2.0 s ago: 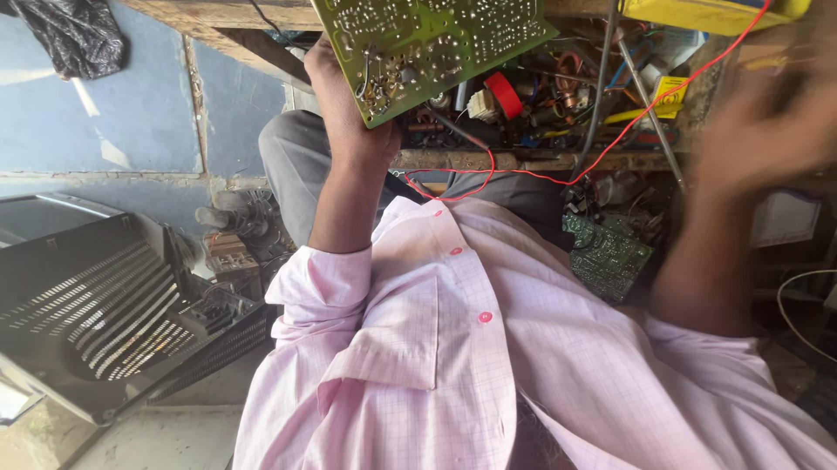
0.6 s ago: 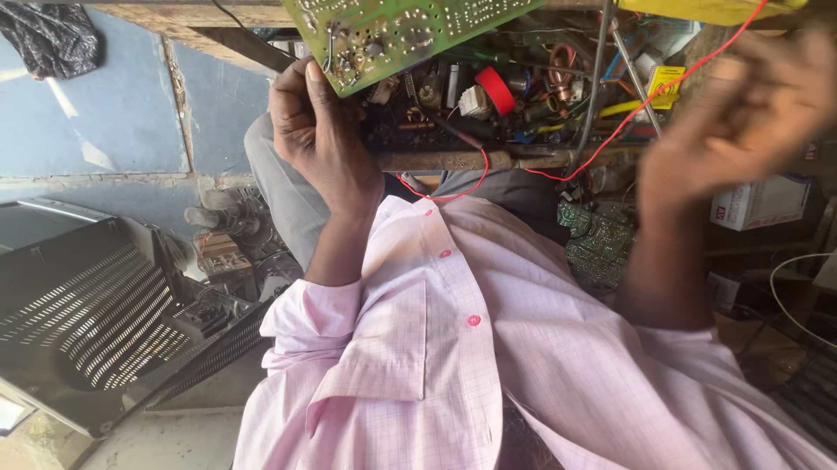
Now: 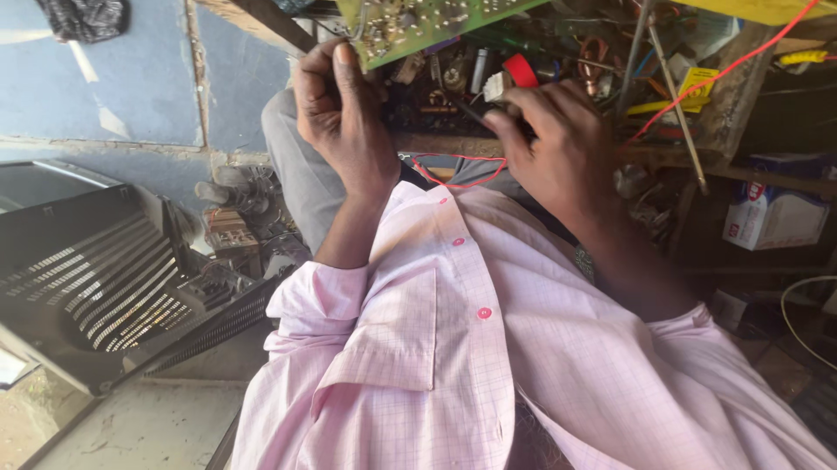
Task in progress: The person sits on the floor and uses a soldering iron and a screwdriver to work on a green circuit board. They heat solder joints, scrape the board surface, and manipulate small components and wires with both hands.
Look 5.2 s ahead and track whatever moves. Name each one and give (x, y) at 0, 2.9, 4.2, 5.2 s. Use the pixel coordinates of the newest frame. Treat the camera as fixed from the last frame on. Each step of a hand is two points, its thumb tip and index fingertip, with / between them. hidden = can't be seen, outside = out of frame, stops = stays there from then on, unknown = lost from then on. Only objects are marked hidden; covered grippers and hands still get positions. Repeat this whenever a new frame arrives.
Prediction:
multimeter probe with red lead: (476, 116) hidden (621, 81) (463, 33)
left hand: (344, 56)/(351, 46) (415, 101)/(422, 90) (423, 109)/(397, 63) (399, 95)/(386, 80)
right hand: (494, 116)/(508, 100) (807, 73)/(784, 56) (609, 65)/(640, 52) (448, 21)/(459, 13)

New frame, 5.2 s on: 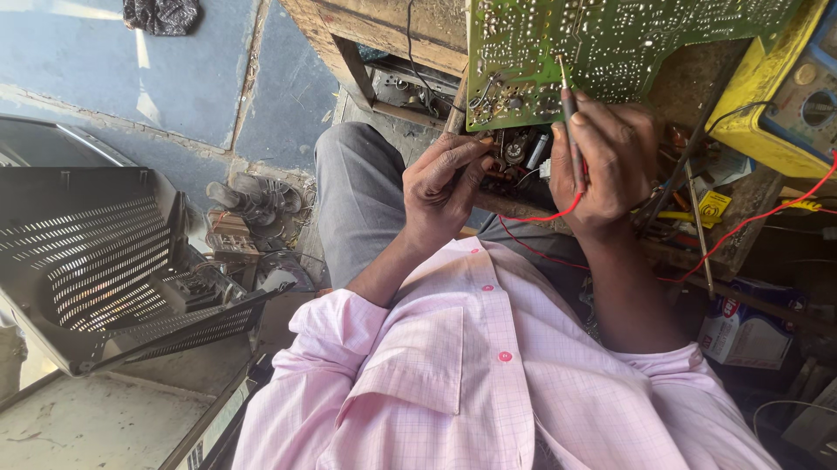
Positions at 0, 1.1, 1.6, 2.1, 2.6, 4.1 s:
multimeter probe with red lead: (572, 131) (552, 124) (560, 119) (555, 125) (566, 124) (558, 182)
right hand: (556, 118)/(576, 116) (536, 136)/(536, 132) (545, 124)/(544, 128) (541, 130)/(541, 132) (556, 109)/(560, 119) (553, 188)/(555, 186)

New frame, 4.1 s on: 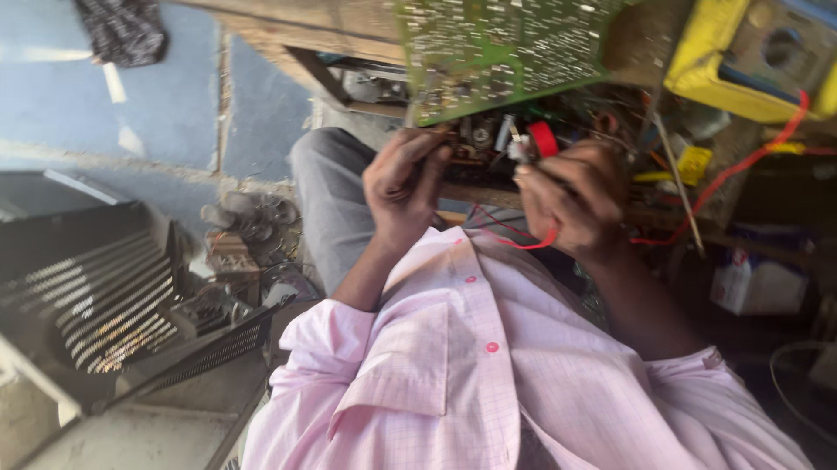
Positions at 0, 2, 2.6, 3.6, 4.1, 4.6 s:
multimeter probe with red lead: (528, 159) (481, 138) stops
soldering iron: hidden hidden (643, 92) (639, 88) (643, 87) (657, 73)
left hand: (446, 149)/(441, 139) (446, 139)/(438, 120) (439, 138)/(429, 119) stops
right hand: (520, 167)/(519, 166) outside (657, 123)/(688, 109) (658, 116)/(683, 102) (666, 125)/(694, 103) (690, 85)/(701, 73)

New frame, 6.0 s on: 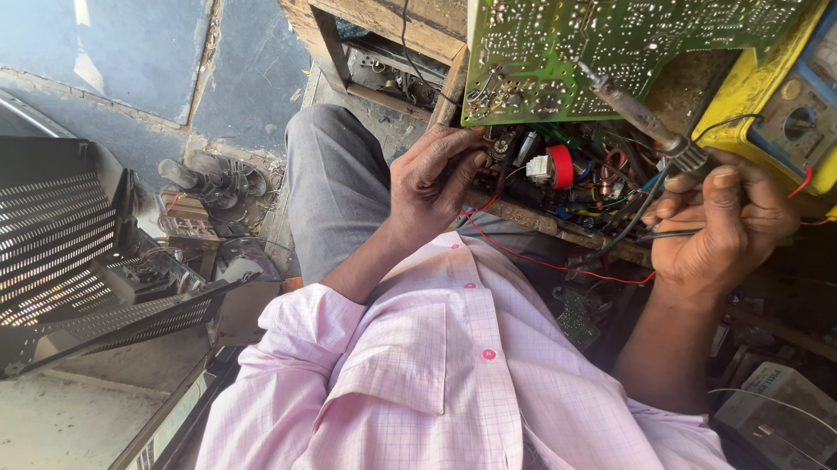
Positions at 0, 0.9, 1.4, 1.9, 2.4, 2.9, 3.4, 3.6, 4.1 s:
soldering iron: (685, 155) (667, 147) (657, 150) (650, 151) (647, 155) (810, 190) (772, 190) (758, 190) (725, 189)
right hand: (722, 169)/(706, 171) (713, 148)/(687, 179) (702, 150)/(685, 163) (694, 151)/(676, 163) (695, 154)/(673, 167) outside/(811, 239) outside outside (772, 226)/(778, 215)

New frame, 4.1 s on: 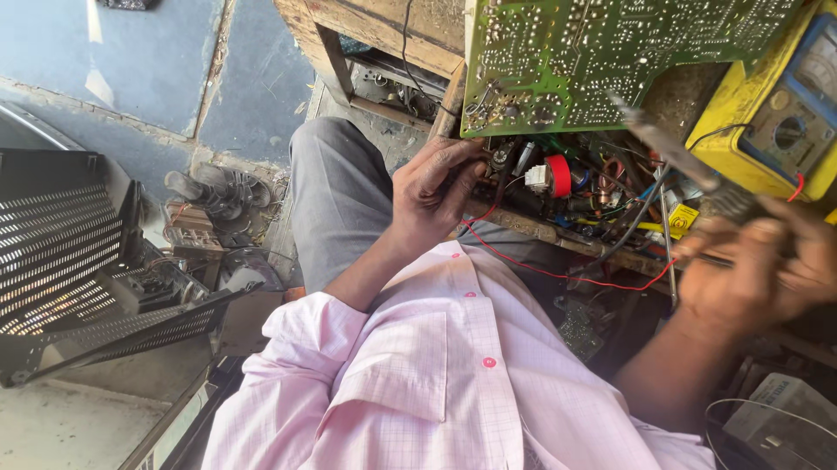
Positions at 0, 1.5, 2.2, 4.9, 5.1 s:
soldering iron: (722, 196) (660, 161) (640, 164) (833, 289) hidden
left hand: (480, 165)/(479, 146) (481, 166)/(481, 147) (483, 164)/(482, 146) (385, 92)/(386, 84) (544, 236)/(551, 220)
right hand: (769, 232)/(775, 220) (701, 171)/(679, 184) (678, 174)/(663, 186) outside/(807, 321) outside/(819, 337)

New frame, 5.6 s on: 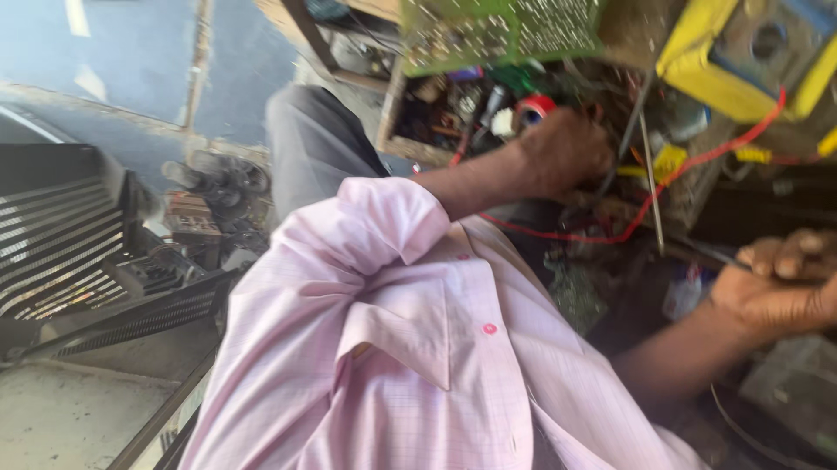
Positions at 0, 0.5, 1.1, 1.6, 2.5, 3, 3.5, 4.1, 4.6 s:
soldering iron: hidden hidden (669, 131) (636, 85) (634, 77) (633, 72) (625, 77) (703, 86) (666, 95)
yellow toothbrush: (632, 171) (597, 144) (381, 132) (358, 124) (360, 80) (409, 42) (467, 11) (489, 61) (484, 106)
left hand: (586, 199)/(579, 166) (554, 167)/(575, 140) (346, 91)/(337, 41) (377, 109)/(369, 57) (380, 98)/(370, 41) (416, 82)/(408, 8) (463, 67)/outside (467, 101)/(495, 23) (484, 131)/(509, 86)
right hand: outside/(809, 267) (834, 273)/(780, 246) (706, 155)/(711, 144) (672, 99)/(667, 98) (672, 88)/(659, 91) (668, 79)/(659, 86) (659, 86)/(650, 88) (745, 112)/(711, 120) (709, 105)/(683, 111)

